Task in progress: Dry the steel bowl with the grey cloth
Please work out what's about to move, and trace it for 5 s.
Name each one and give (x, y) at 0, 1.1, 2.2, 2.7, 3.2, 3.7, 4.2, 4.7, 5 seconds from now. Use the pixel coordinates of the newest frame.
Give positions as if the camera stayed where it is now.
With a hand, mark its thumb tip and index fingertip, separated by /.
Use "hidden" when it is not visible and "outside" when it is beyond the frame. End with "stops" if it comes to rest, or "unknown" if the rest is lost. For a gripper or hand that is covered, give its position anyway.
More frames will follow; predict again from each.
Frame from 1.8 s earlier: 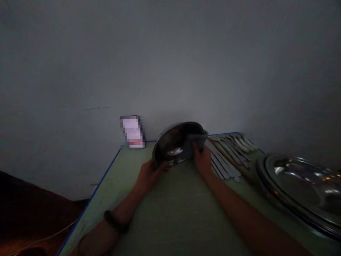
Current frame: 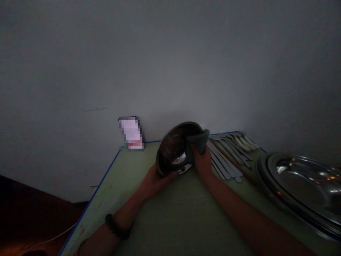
steel bowl: (180, 149) (173, 143) (179, 136) (179, 135) (179, 138) (177, 136) (179, 142) (182, 147) (180, 146)
left hand: (176, 172)/(172, 157) (175, 168)/(172, 169) (160, 157)/(162, 160) (160, 157)/(159, 157) (168, 163)/(164, 161) (167, 161)/(165, 161) (168, 163)/(166, 163) (166, 163)/(156, 152) (169, 166)/(167, 161)
right hand: (193, 144)/(196, 143) (184, 147)/(187, 147) (191, 145)/(192, 141) (188, 145)/(190, 141) (187, 146)/(192, 142) (188, 146)/(190, 142) (188, 149)/(197, 140) (193, 144)/(194, 143) (191, 146)/(196, 141)

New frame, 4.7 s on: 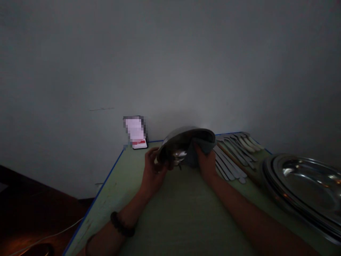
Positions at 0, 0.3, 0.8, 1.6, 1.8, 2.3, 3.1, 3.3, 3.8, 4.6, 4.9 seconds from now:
steel bowl: (185, 146) (183, 146) (179, 143) (180, 137) (183, 137) (183, 138) (184, 141) (178, 140) (182, 142) stops
left hand: (169, 163)/(159, 151) (172, 166)/(170, 161) (174, 166)/(174, 168) (173, 161)/(171, 161) (167, 159)/(166, 161) (165, 159)/(165, 161) (172, 164)/(170, 162) (173, 164)/(169, 157) (176, 169)/(174, 169) (170, 160)/(168, 160) (170, 163)/(169, 164)
right hand: (196, 144)/(197, 143) (194, 146)/(199, 141) (190, 147)/(192, 145) (191, 147)/(192, 145) (193, 146)/(198, 142) (195, 145)/(197, 143) (192, 147)/(199, 141) stops

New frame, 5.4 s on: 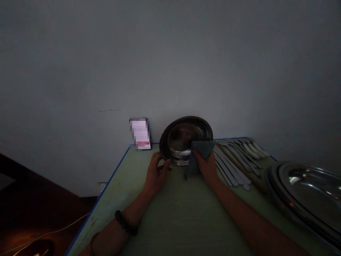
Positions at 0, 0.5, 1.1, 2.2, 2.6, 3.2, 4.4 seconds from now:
left hand: (169, 160)/(169, 158) (177, 169)/(177, 164) (174, 165)/(174, 159) (183, 173)/(159, 144) (180, 172)/(166, 152) (178, 169)/(171, 154) (180, 171)/(180, 164)
right hand: (195, 149)/(201, 145) (193, 150)/(197, 151) (196, 150)/(201, 148) (197, 149)/(202, 146) (193, 152)/(197, 149) stops

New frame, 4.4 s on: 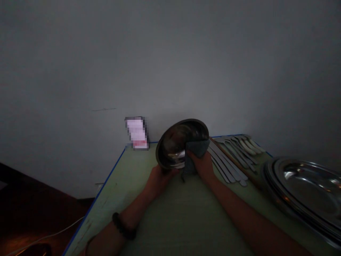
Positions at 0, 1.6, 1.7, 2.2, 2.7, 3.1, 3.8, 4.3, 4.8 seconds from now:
steel bowl: (182, 144) (173, 152) (172, 152) (170, 133) (172, 120) (169, 113) (166, 110) (164, 111) (179, 118)
grey cloth: (195, 152) (190, 156) (190, 155) (194, 135) (196, 121) (191, 109) (177, 126) (181, 117) (164, 119)
left hand: (178, 170)/(178, 163) (163, 160)/(167, 155) (160, 159)/(166, 155) (148, 127)/(156, 127) (152, 110)/(160, 113) (150, 107)/(159, 107) (152, 104)/(149, 100) (147, 103)/(152, 102) (152, 107)/(163, 111)
right hand: (189, 150)/(193, 147) (186, 152)/(187, 151) (186, 154)/(187, 151) (188, 132)/(188, 128) (190, 116)/(192, 118) (192, 105)/(202, 96) (179, 138)/(169, 140) (175, 127)/(174, 122) (165, 124)/(155, 120)

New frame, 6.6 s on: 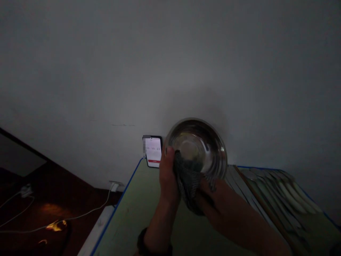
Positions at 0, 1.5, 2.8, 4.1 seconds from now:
steel bowl: (196, 154) (191, 150) (206, 157) (211, 204)
grey cloth: (189, 181) (199, 162) (221, 149) (210, 160)
left hand: (172, 148)/(178, 140) (171, 146)/(170, 134) (193, 161)/(189, 138) (204, 181)/(207, 160)
right hand: (195, 190)/(180, 182) (203, 160)/(211, 152) (214, 151)/(230, 138) (222, 164)/(220, 162)

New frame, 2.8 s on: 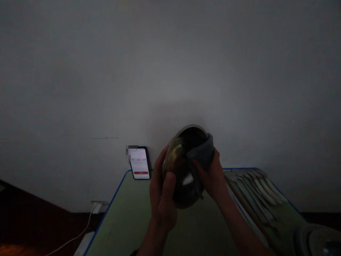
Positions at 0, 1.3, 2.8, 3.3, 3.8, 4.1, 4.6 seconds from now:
steel bowl: (185, 166) (191, 212) (186, 163) (180, 183) (185, 195) (183, 186) (186, 188)
grey cloth: (201, 156) (191, 168) (204, 155) (197, 151) (199, 156) (200, 149) (201, 151)
left hand: (169, 171)/(166, 150) (183, 189)/(187, 168) (175, 167)/(176, 154) (172, 166)/(174, 156) (169, 183)/(175, 163) (172, 170)/(176, 160) (165, 172)/(178, 161)
right hand: (194, 158)/(208, 145) (202, 170)/(199, 169) (200, 154)/(202, 151) (193, 157)/(196, 156) (197, 162)/(201, 161) (196, 156)/(202, 157) (199, 158)/(200, 154)

